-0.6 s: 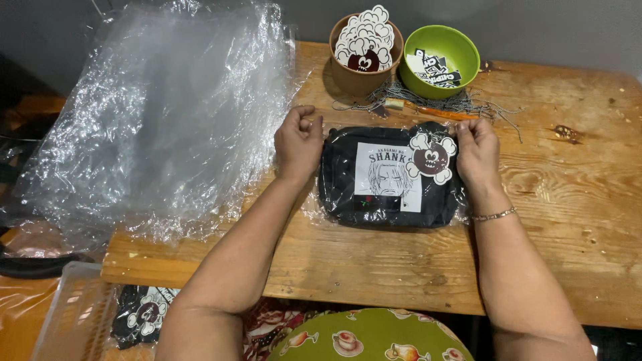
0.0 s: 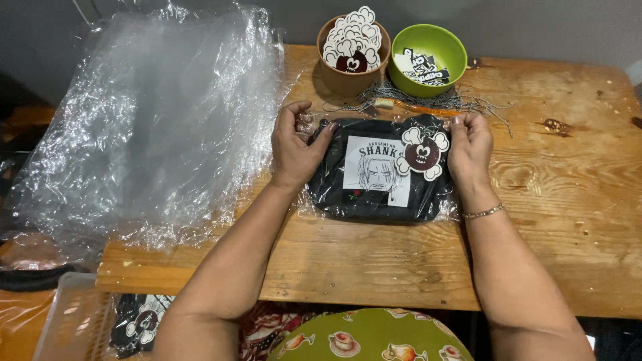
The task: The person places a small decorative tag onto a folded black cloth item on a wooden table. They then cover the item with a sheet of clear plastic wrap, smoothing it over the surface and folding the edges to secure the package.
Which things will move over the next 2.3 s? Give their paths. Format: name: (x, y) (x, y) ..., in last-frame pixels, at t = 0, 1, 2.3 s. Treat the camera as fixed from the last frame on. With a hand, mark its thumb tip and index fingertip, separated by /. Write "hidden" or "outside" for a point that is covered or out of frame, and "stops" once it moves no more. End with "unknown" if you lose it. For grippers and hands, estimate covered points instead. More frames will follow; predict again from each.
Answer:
left hand: (331, 125)/(308, 104) (309, 116)/(312, 122) (304, 114)/(299, 115)

